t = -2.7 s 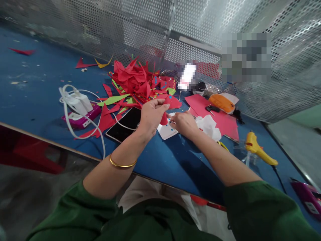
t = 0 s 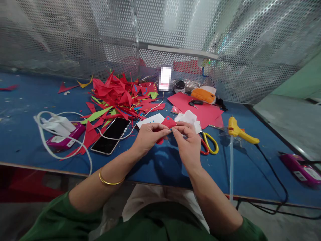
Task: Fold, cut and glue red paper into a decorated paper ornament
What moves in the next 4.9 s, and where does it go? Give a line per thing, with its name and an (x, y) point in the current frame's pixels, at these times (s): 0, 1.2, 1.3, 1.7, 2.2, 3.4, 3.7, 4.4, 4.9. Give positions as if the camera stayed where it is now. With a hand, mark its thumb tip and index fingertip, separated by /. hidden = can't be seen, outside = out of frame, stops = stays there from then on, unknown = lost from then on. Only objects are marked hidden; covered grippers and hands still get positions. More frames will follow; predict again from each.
red paper ornament with blue dots: (166, 127) (168, 127) (168, 127) (168, 127) (170, 128) (165, 137) stops
right hand: (174, 128)/(172, 130) (173, 129)/(173, 131) (174, 129)/(173, 131) (174, 129)/(173, 132) (178, 127)/(178, 130) (175, 128)/(175, 131) (173, 130)/(173, 133) (176, 129)/(178, 126) (176, 130)/(178, 125)

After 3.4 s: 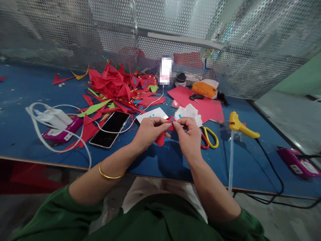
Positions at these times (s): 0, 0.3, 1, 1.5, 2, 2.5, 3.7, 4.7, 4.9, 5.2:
red paper ornament with blue dots: (165, 131) (164, 131) (165, 131) (165, 132) (165, 132) (164, 128) (159, 124) (167, 134) stops
yellow hot glue gun: (240, 127) (240, 127) (240, 127) (240, 127) (240, 127) (240, 127) (260, 106) (191, 118) stops
left hand: (173, 124)/(172, 127) (172, 125)/(170, 127) (172, 124)/(170, 126) (173, 125)/(170, 127) (173, 125)/(170, 127) (171, 123)/(168, 126) (166, 119)/(164, 121) (174, 130)/(172, 130) (175, 131)/(173, 129) (176, 127)/(173, 131)
right hand: (175, 122)/(176, 125) (174, 123)/(174, 127) (177, 122)/(179, 119) (176, 123)/(179, 119) (177, 123)/(179, 119) (188, 135)/(189, 123) (244, 110)/(246, 115) (178, 124)/(182, 122) stops

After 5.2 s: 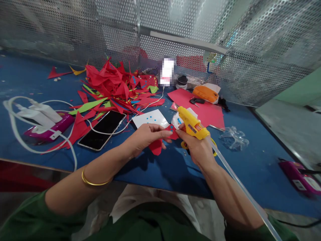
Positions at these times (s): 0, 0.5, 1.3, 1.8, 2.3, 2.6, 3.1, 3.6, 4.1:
red paper ornament with blue dots: (164, 138) (159, 130) stops
yellow hot glue gun: (192, 125) (201, 136) (191, 143) stops
left hand: (174, 133)/(170, 136) (166, 127)/(166, 131) (166, 126)/(166, 129) stops
right hand: (177, 129)/(181, 127) (190, 138)/(186, 138) (179, 147)/(183, 146) (176, 148)/(184, 148) (176, 148)/(185, 148) stops

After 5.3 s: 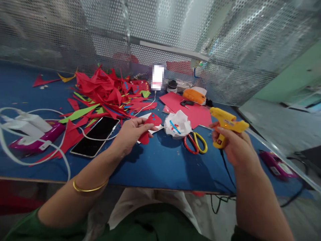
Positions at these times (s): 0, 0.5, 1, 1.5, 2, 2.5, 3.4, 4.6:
red paper ornament with blue dots: (149, 127) (143, 122) (138, 117) (132, 120) (134, 123) (132, 119) stops
yellow hot glue gun: (227, 125) (226, 128) (226, 131) (226, 135) stops
left hand: (156, 124)/(154, 126) (146, 115)/(148, 120) (140, 112)/(141, 113) (135, 110)/(136, 111) (138, 111)/(139, 113) (136, 110)/(136, 113) (135, 109)/(136, 110) (132, 108)/(133, 111)
right hand: (216, 126)/(215, 126) (225, 134)/(225, 133) unknown

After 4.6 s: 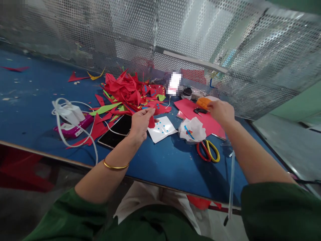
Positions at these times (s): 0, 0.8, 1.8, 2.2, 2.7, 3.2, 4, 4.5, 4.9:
red paper ornament with blue dots: (152, 117) (154, 121) (154, 122) (165, 124) (167, 126) (170, 125) (169, 129) (168, 129) (161, 128)
left hand: (155, 108)/(155, 111) (159, 111)/(158, 114) (160, 112)/(159, 113) (167, 118)/(168, 119) (172, 123)/(167, 118) (174, 126)/(172, 125) (173, 128)/(173, 129) (173, 128)/(173, 129) (168, 122)/(168, 123)
right hand: (206, 106)/(205, 110) (170, 130)/(168, 131) (173, 119)/(173, 122) (175, 121)/(177, 124) (177, 120)/(178, 124) (178, 121)/(179, 124) (176, 125)/(177, 128) (175, 124)/(176, 127) (173, 140)/(171, 141)

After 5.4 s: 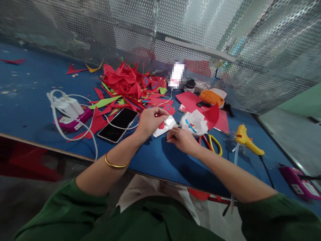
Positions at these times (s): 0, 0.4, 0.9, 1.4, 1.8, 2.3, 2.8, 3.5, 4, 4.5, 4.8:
white sheet with blue sequins: (166, 126) (166, 126) (166, 127) (167, 125) (165, 123) (160, 122) stops
left hand: (169, 116)/(168, 116) (169, 117)/(168, 117) (169, 117)/(169, 117) (169, 117)/(169, 117) (165, 111)/(166, 111) (163, 109)/(164, 110) (163, 108)/(164, 109) (161, 107)/(163, 108) (162, 107)/(163, 108) (163, 109)/(164, 109) (170, 116)/(170, 117)
right hand: (170, 140)/(168, 141) (169, 140)/(168, 140) (169, 141)/(169, 139) (174, 129)/(176, 126) (172, 128)/(170, 128) (164, 126)/(165, 127) (162, 123)/(164, 125) (163, 122)/(162, 124) (162, 123)/(162, 124) (173, 113)/(171, 116) (174, 112)/(177, 117)

